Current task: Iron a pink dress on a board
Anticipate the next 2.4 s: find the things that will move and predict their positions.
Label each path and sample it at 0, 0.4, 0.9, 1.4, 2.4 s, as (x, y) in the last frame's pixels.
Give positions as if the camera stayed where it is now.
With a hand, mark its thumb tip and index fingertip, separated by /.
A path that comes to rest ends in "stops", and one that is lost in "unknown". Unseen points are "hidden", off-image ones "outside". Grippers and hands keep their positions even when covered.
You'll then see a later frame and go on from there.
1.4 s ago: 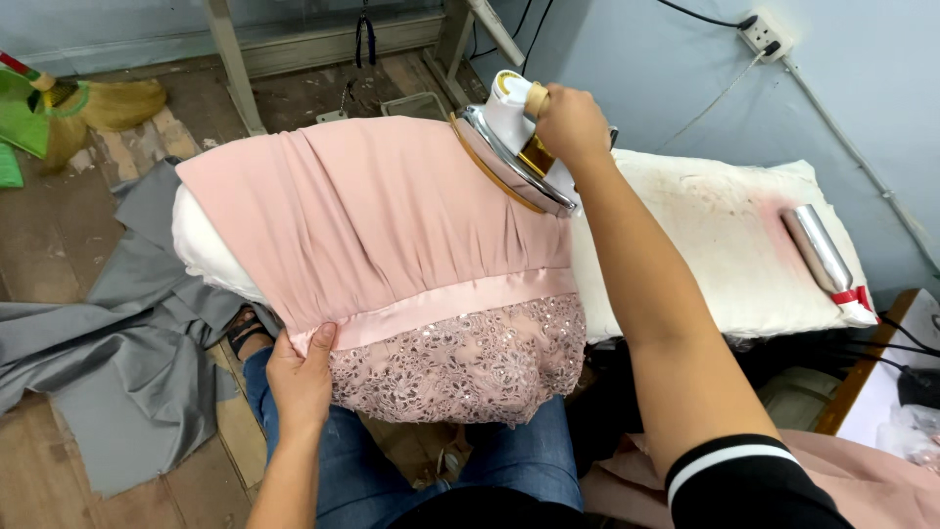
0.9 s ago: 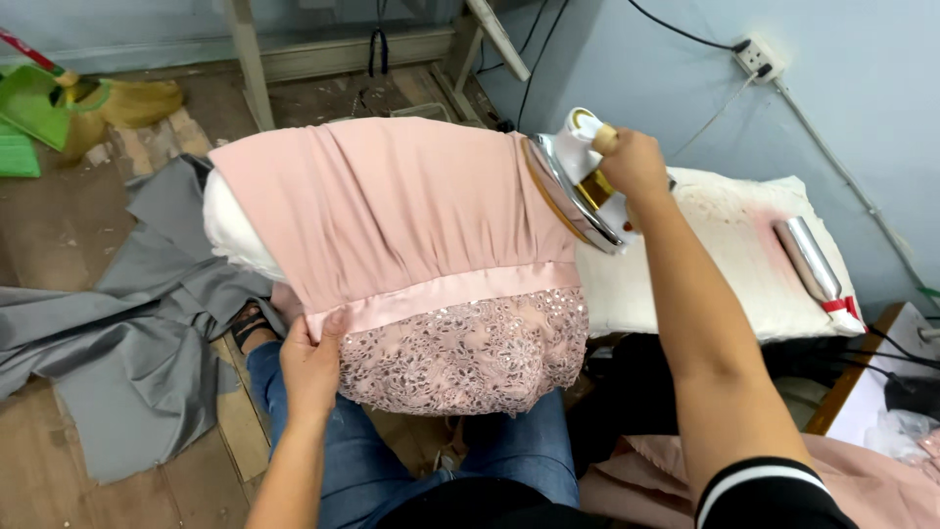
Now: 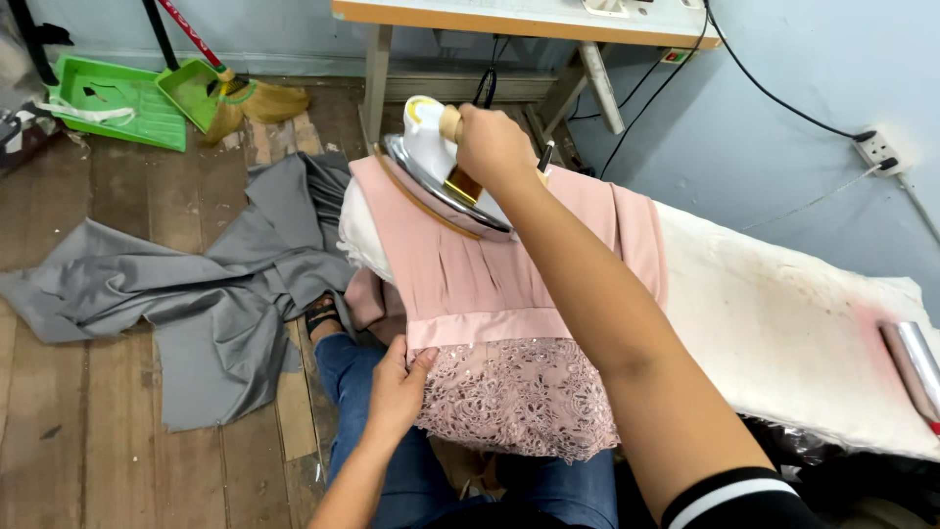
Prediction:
white and chrome clothes iron: (444, 179) (438, 239) (435, 200) (534, 275) (530, 209)
pink dress with sequined bodice: (499, 301) (503, 303) (501, 302) (516, 322) (505, 305)
left hand: (431, 351)/(425, 350) (434, 346)/(427, 349) (432, 349)/(424, 352) (422, 355)/(421, 363) (443, 371)/(448, 370)
right hand: (475, 146)/(464, 135) (466, 202)/(448, 178) (456, 168)/(441, 157) (560, 247)/(554, 233) (570, 182)/(566, 174)

